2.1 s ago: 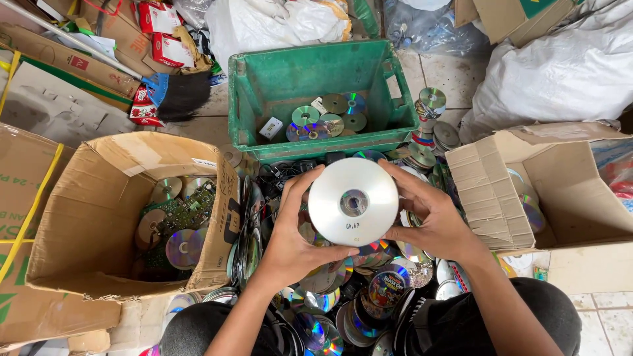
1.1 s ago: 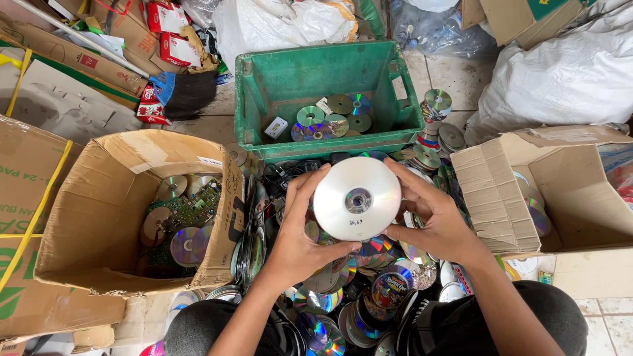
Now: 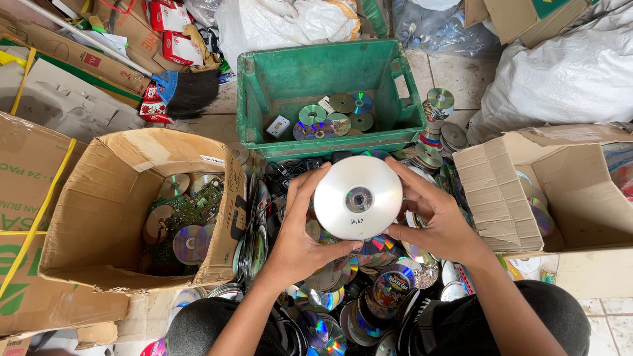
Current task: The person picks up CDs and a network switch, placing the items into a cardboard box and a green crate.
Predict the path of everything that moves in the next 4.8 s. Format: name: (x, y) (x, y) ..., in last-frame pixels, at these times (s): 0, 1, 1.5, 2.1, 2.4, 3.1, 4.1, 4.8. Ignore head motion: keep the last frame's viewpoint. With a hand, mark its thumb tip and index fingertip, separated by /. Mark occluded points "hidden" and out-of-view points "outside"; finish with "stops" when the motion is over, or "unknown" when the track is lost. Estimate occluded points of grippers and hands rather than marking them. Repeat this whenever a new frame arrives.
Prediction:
white CD with handwritten marking: (358, 199) (357, 197) (356, 198) (356, 199) (357, 211) (347, 202) (217, 209) (196, 234)
left hand: (360, 240)/(328, 164) (359, 240)/(326, 162) (360, 239)/(326, 162) (358, 241)/(324, 164) (367, 261)/(327, 172) (361, 249)/(320, 173) (150, 236)/(133, 223) (134, 231)/(136, 230)
right hand: (384, 232)/(391, 163) (385, 231)/(393, 162) (384, 233)/(392, 163) (383, 231)/(387, 166) (366, 241)/(370, 168) (397, 202)/(374, 174) (188, 216)/(188, 197) (188, 205)/(184, 201)

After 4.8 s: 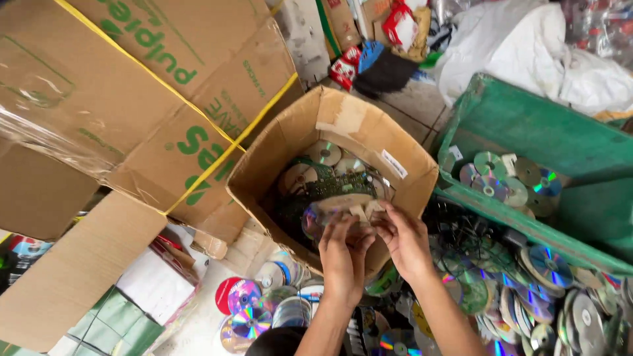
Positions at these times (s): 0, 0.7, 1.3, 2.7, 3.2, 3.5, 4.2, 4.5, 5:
white CD with handwritten marking: (334, 217) (366, 199) stops
printed Aerobic Cinta Sejati CD: hidden hidden hidden hidden (483, 328) (585, 321) outside outside outside
left hand: (352, 219)/(352, 218) (545, 305)/(546, 302) (574, 343)/(580, 334) (457, 317)/(447, 308) (492, 314)/(469, 292) (552, 300)/(541, 295) outside outside outside
right hand: (390, 213)/(381, 203) (531, 310)/(533, 326) (570, 348)/(563, 346) (451, 286)/(455, 286) (490, 304)/(493, 301) outside outside outside outside

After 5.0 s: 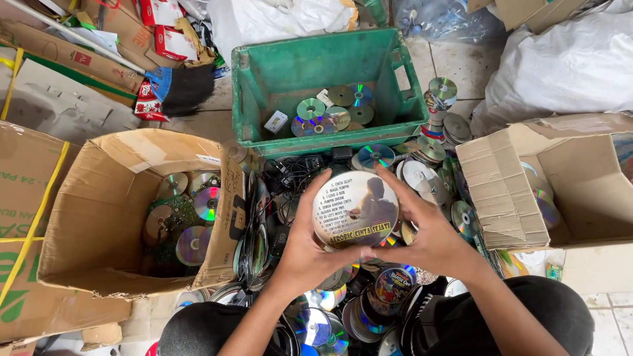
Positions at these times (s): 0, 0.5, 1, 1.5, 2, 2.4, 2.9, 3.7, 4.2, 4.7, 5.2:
printed Aerobic Cinta Sejati CD: (355, 211) (356, 226) (355, 228) (355, 238) (357, 241) (355, 238) (350, 242) (351, 235) (352, 234) (351, 231) (350, 217)
left hand: (362, 243)/(324, 170) (359, 273)/(330, 186) (359, 275)/(332, 188) (358, 286)/(333, 196) (360, 290)/(335, 199) (355, 286)/(333, 197) (350, 295)/(327, 199) (352, 280)/(327, 196) (353, 280)/(325, 196) (353, 277)/(327, 194) (352, 252)/(313, 165)
right hand: (371, 251)/(380, 160) (374, 269)/(378, 180) (373, 271)/(374, 183) (373, 279)/(373, 190) (375, 283)/(376, 191) (373, 280)/(375, 190) (369, 285)/(368, 195) (369, 273)/(372, 186) (369, 276)/(369, 188) (368, 273)/(369, 184) (365, 250)/(366, 169)

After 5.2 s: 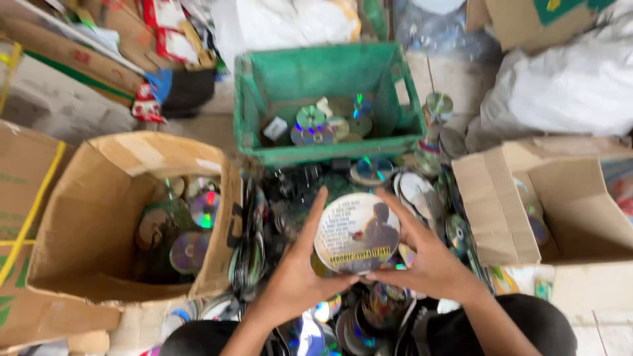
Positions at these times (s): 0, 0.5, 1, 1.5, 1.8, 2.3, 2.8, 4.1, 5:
printed Aerobic Cinta Sejati CD: (357, 234) (359, 184) (458, 156) (589, 186) (593, 211) (572, 217) hidden hidden hidden
left hand: (359, 269)/(323, 182) (362, 216)/(330, 146) (459, 184)/(440, 116) (567, 214)/(565, 146) (571, 228)/(566, 183) (565, 229)/(549, 204) (565, 205)/(569, 201) (323, 273)/(329, 264) (288, 268)/(289, 265)
right hand: (371, 267)/(374, 188) (369, 217)/(377, 146) (455, 198)/(477, 130) (568, 219)/(627, 166) (575, 236)/(628, 209) (577, 232)/(619, 225) (572, 211)/(570, 219) (347, 278)/(342, 275) (316, 253)/(313, 249)

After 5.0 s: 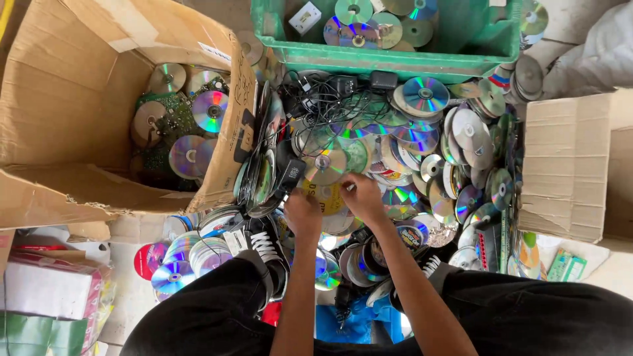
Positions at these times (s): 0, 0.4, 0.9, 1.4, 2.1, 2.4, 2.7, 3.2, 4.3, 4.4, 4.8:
yellow T-SQL CD in clear sleeve: (325, 195) (326, 192) (335, 203) (444, 201) (588, 260) (575, 268) (573, 271) (565, 265) (548, 265) (549, 266) (542, 266)
left hand: (305, 199)/(306, 194) (306, 200)/(304, 197) (315, 206)/(307, 200) (387, 178)/(387, 152) (495, 296)/(480, 153) (482, 291)/(482, 163) (471, 285)/(475, 160) (474, 288)/(471, 159) (483, 299)/(453, 149) (479, 298)/(455, 151) (477, 298)/(459, 153)
right hand: (339, 188)/(337, 182) (344, 191)/(352, 187) (355, 190)/(357, 190) (466, 188)/(469, 178) (525, 250)/(577, 178) (500, 257)/(613, 153) (509, 271)/outside (499, 271)/(599, 165) (486, 292)/(569, 164) stops

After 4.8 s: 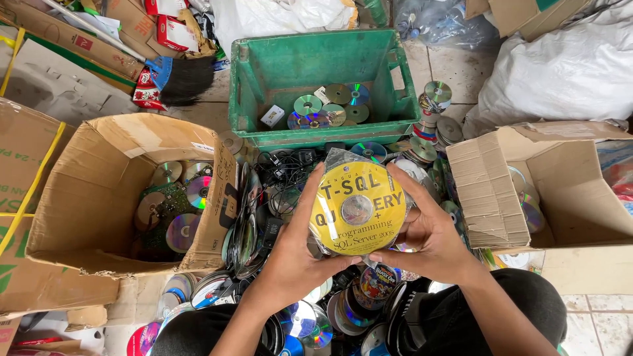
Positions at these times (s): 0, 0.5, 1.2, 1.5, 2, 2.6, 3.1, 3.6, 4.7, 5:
yellow T-SQL CD in clear sleeve: (356, 210) (355, 209) (354, 209) (355, 210) (356, 207) (361, 208) (360, 205) (350, 199) (183, 217) (131, 228)
left hand: (359, 256)/(319, 166) (359, 255)/(319, 168) (359, 256)/(318, 168) (358, 256)/(319, 167) (349, 243)/(321, 169) (330, 252)/(320, 170) (340, 248)/(335, 193) (322, 214)/(305, 200) (156, 237)/(155, 236) (113, 248)/(111, 252)
right hand: (376, 258)/(393, 167) (375, 256)/(393, 167) (374, 256)/(392, 167) (375, 256)/(391, 168) (376, 249)/(395, 176) (386, 213)/(386, 216) (384, 210)/(386, 210) (383, 229)/(374, 202) (218, 227)/(213, 211) (169, 232)/(165, 225)

